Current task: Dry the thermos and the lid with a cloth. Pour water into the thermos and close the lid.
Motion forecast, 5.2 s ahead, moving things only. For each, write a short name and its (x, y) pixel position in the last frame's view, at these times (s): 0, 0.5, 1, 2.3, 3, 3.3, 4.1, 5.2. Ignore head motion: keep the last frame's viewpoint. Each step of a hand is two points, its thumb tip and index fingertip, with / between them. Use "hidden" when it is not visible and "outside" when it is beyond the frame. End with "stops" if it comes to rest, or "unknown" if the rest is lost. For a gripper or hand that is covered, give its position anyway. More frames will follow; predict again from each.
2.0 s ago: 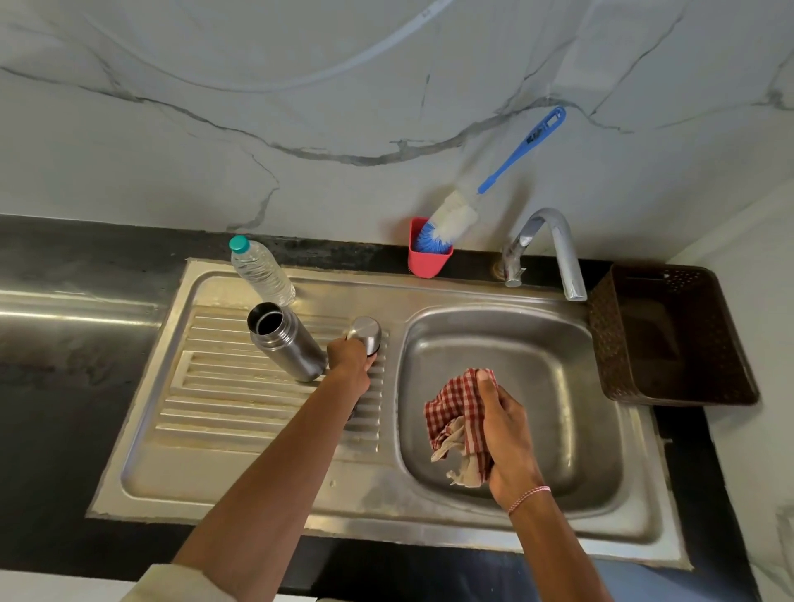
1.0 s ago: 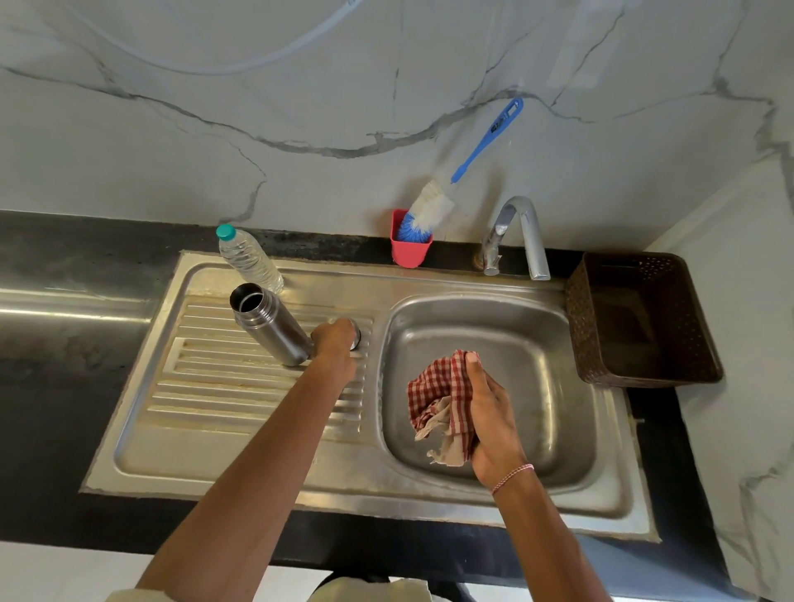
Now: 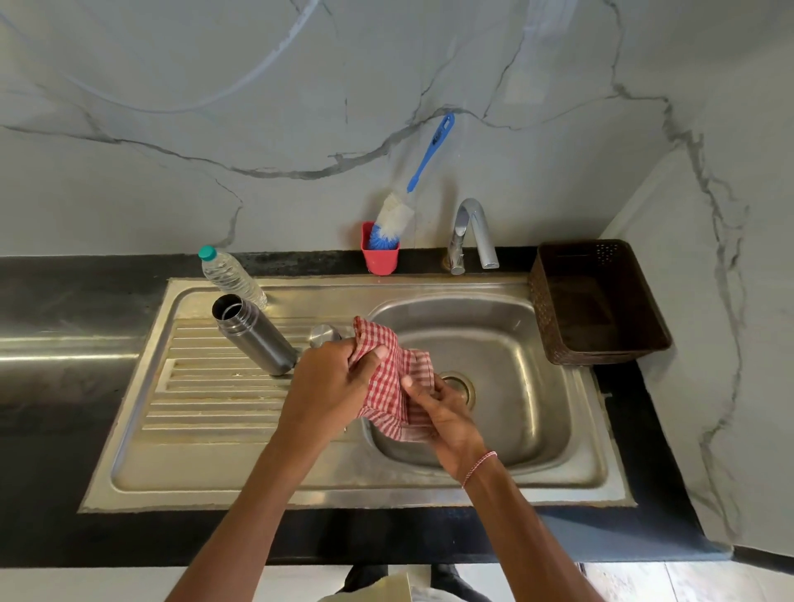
red and white checked cloth: (392, 382) (390, 387) (394, 362) (526, 364) (582, 298) (589, 301) (585, 310) (585, 310)
clear plastic water bottle: (232, 277) (232, 277) (232, 277) (232, 277) (232, 277) (232, 277) (232, 277) (247, 288)
left hand: (382, 346)/(373, 363) (345, 352)/(352, 348) (374, 356)/(402, 359) (505, 369)/(518, 343) (608, 308)/(599, 297) (606, 302)/(614, 301) (337, 347)/(324, 326) (209, 261)/(206, 240)
right hand: (401, 384)/(400, 377) (440, 376)/(444, 373) (381, 373)/(390, 349) (563, 368)/(558, 348) (590, 304)/(610, 291) (601, 301)/(608, 288) (378, 324)/(380, 313) (225, 274)/(217, 247)

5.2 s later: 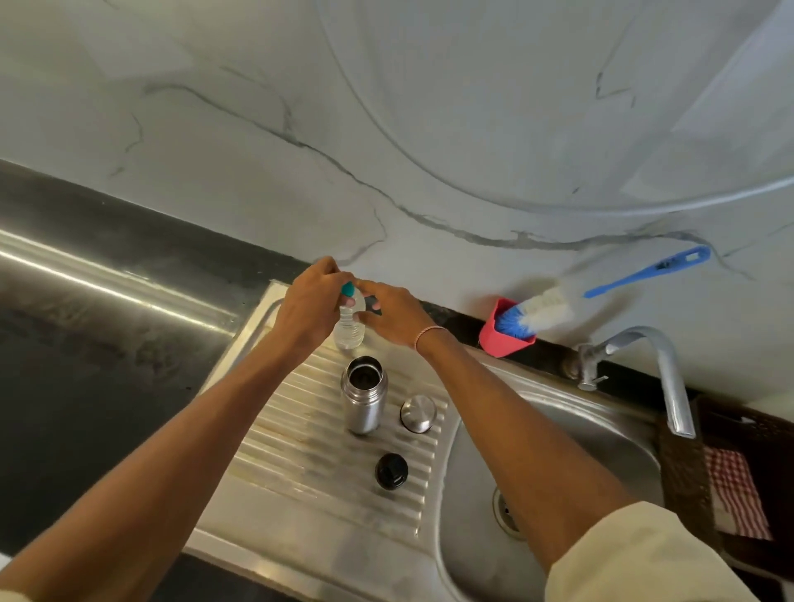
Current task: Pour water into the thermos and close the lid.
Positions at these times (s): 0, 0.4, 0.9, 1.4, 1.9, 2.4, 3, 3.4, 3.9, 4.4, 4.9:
steel thermos: (363, 397) (363, 397) (363, 397) (363, 397) (363, 397) (363, 397) (363, 397) (364, 391) (524, 482) (590, 530) (583, 524)
clear plastic water bottle: (350, 320) (373, 294) (513, 383) (526, 436) (457, 464) (456, 491) (455, 498) (496, 510) (635, 490) (690, 503) (710, 502)
teal bottle cap: (347, 289) (382, 254) (607, 370) (631, 485) (497, 515) (318, 529) stops
left hand: (345, 299)/(350, 275) (386, 263)/(387, 239) (600, 387)/(641, 362) (701, 513)/(614, 464) (556, 516)/(482, 495) (319, 544)/(318, 531) (318, 441)/(316, 422) (398, 401)/(360, 370) (584, 537)/(568, 468) outside/(649, 517) (660, 595)/(637, 507)
right hand: (354, 316)/(352, 282) (372, 309)/(387, 251) (520, 419)/(543, 362) (539, 497)/(589, 463) (455, 529)/(499, 481) (434, 537)/(472, 507) (421, 535)/(461, 508) (467, 553)/(515, 522) (660, 563)/(715, 519) outside/(781, 539) (764, 597)/(783, 518)

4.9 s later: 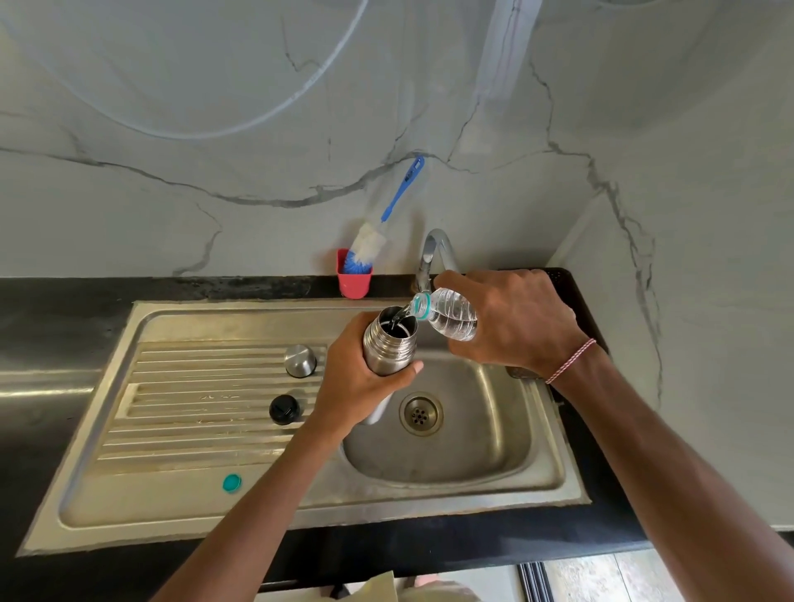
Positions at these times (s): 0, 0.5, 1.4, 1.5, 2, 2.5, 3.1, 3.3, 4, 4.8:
steel thermos: (387, 357) (378, 360) (375, 367) stops
clear plastic water bottle: (474, 318) (477, 311) (484, 309) (484, 309) (488, 304) (491, 299) (491, 293) (492, 290) (492, 287) (492, 280)
left hand: (419, 366)/(393, 320) (411, 366)/(385, 324) (410, 374)/(383, 331) stops
right hand: (447, 328)/(444, 281) (452, 324)/(446, 274) (457, 324)/(447, 272) (456, 323)/(446, 270) (451, 318)/(439, 263) (460, 316)/(447, 259) (454, 313)/(442, 255) (452, 310)/(441, 252) (455, 311)/(442, 249) (459, 303)/(442, 243)

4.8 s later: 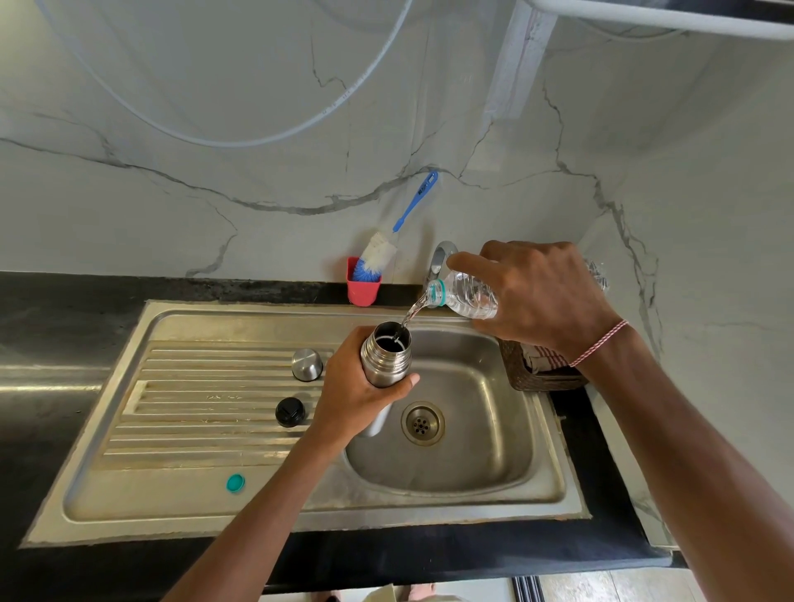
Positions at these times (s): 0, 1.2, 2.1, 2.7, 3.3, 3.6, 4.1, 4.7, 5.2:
clear plastic water bottle: (504, 290) (511, 282) (516, 277) (515, 275) (516, 274) (517, 274) stops
right hand: (471, 312)/(457, 254) (480, 300)/(464, 245) (480, 292)/(464, 239) stops

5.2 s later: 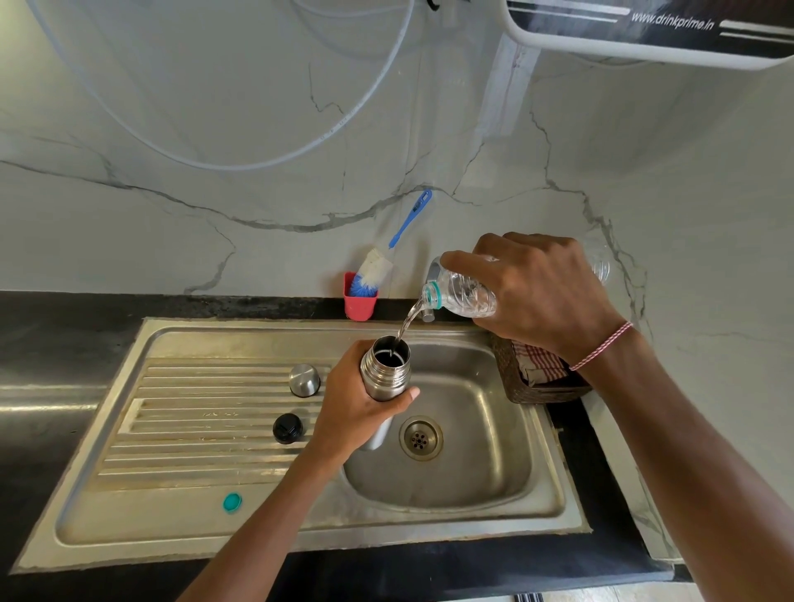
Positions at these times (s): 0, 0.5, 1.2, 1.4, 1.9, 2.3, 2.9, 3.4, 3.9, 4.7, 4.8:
clear plastic water bottle: (509, 283) (511, 279) (509, 277) (507, 275) (504, 273) (504, 270) (497, 272) (498, 273) (497, 277) (485, 282) (486, 280)
right hand: (474, 300)/(455, 255) (476, 294)/(457, 249) (471, 291)/(453, 249) (469, 288)/(451, 247) (468, 285)/(447, 248) (468, 281)/(446, 246) (465, 284)/(439, 252) (469, 282)/(440, 255) (473, 285)/(437, 262) (459, 284)/(415, 273) (460, 282)/(417, 273)

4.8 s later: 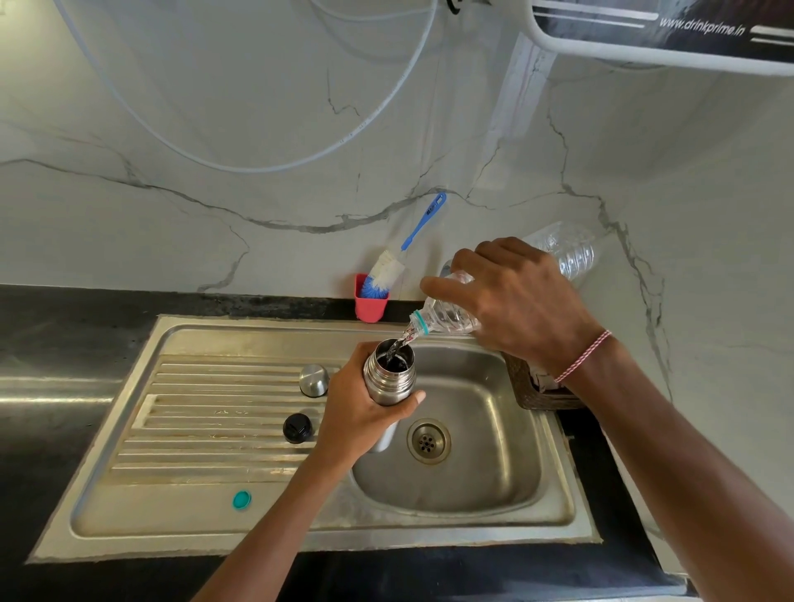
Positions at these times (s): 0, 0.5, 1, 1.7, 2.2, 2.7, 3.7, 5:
steel thermos: (387, 387) (388, 387) (389, 387) (392, 386) (397, 386) (384, 386) (226, 373) (242, 381)
clear plastic water bottle: (502, 287) (503, 276) (498, 262) (479, 241) (455, 233) (474, 300) (340, 385) (339, 405)
left hand: (424, 397)/(397, 351) (423, 396)/(397, 353) (424, 396)/(397, 353) (427, 395)/(400, 354) (431, 395)/(403, 354) (418, 395)/(391, 355) (257, 373)/(225, 342) (246, 462)/(228, 441)
right hand: (477, 288)/(434, 278) (480, 274)/(435, 276) (469, 262)/(428, 273) (440, 260)/(414, 275) (431, 262)/(411, 280) (444, 318)/(409, 289) (309, 394)/(335, 352) (308, 418)/(335, 377)

